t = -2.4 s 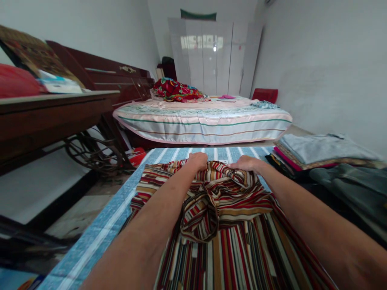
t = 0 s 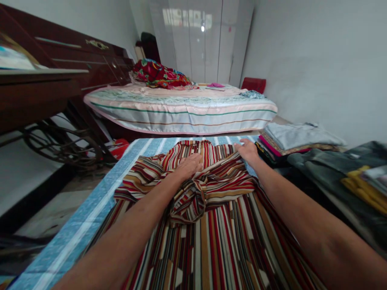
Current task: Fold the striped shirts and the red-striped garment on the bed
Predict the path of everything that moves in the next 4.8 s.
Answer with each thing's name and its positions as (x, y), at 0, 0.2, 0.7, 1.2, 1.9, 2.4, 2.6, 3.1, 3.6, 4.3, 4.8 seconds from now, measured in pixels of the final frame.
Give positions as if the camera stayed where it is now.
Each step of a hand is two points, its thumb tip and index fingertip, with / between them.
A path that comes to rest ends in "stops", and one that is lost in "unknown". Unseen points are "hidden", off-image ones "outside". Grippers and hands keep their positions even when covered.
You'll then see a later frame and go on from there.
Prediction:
red, tan and brown striped garment: (198, 230) (197, 231) (199, 249) (199, 240) (191, 229) (193, 227) (193, 226) (194, 228) (194, 230) (199, 226) (193, 225)
left hand: (201, 164)/(202, 160) (195, 165)/(194, 168) (169, 202)/(173, 195) (187, 226)/(186, 208) (215, 259)/(203, 222) (215, 259)/(209, 224) (215, 258)/(208, 224) (215, 261)/(211, 228) (216, 266)/(212, 231) (217, 197)/(210, 188) (222, 193)/(211, 178)
right hand: (236, 146)/(240, 143) (244, 165)/(241, 159) (243, 174)/(242, 174) (220, 181)/(222, 178) (248, 169)/(251, 166) (251, 181)/(254, 177) (258, 176)/(261, 173) (264, 178)/(268, 180) (271, 185)/(270, 184) (271, 185)/(267, 182) (202, 153)/(205, 149)

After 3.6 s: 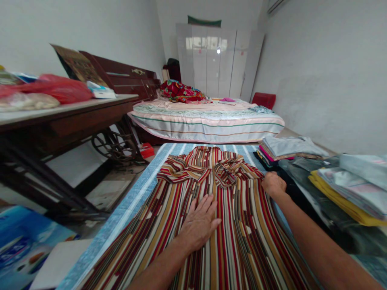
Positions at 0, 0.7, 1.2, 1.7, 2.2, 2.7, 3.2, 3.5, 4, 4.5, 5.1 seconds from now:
red, tan and brown striped garment: (204, 209) (208, 208) (203, 205) (201, 204) (203, 206) (201, 208) (206, 216) (207, 218) (207, 216) (206, 220) (204, 225)
left hand: (219, 221)/(217, 204) (222, 184)/(217, 179) (226, 183)/(218, 173) (227, 183)/(221, 174) (227, 182)/(220, 172) (226, 181)/(221, 172) (214, 200)/(213, 192) (222, 207)/(215, 194) (234, 217)/(220, 199) unknown
right hand: (264, 181)/(264, 182) (264, 181)/(262, 180) (213, 155)/(216, 153) unknown

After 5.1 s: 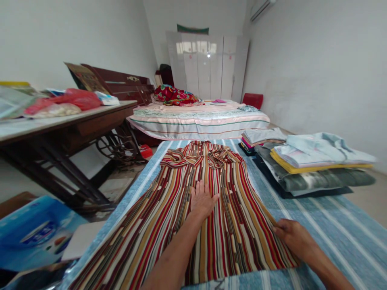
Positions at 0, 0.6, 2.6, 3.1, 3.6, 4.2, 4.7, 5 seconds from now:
red, tan and brown striped garment: (196, 193) (196, 194) (202, 199) (202, 201) (202, 199) (202, 196) stops
left hand: (218, 193)/(206, 184) (224, 197)/(213, 187) (110, 272)/(105, 262) (112, 263)/(108, 254) (118, 259)/(106, 247) outside (217, 288)/(224, 287) (221, 281)/(224, 286)

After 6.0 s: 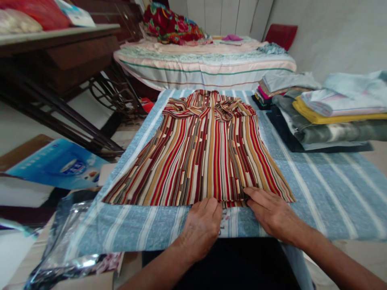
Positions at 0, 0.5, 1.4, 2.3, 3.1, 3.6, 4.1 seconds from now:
left hand: (217, 215)/(220, 215) (216, 215)/(221, 213) (229, 207)/(230, 211) (228, 217)/(230, 219) (234, 212)/(236, 214) (235, 213)/(237, 214) (234, 215)/(237, 210)
right hand: (256, 208)/(246, 206) (251, 209)/(242, 204) (252, 208)/(245, 205) (258, 213)/(247, 210) (262, 161)/(265, 163) (268, 162)/(271, 164) (258, 178)/(257, 165)

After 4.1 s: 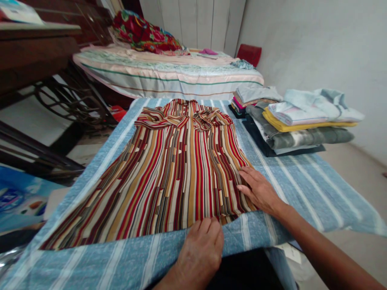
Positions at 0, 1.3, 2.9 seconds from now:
red, tan and brown striped garment: (180, 157) (181, 156) (180, 167)
left hand: (219, 235)/(222, 228) (234, 224)/(235, 221) (206, 220)/(197, 193)
right hand: (240, 188)/(238, 175) (265, 213)/(257, 212) (230, 218)/(222, 202)

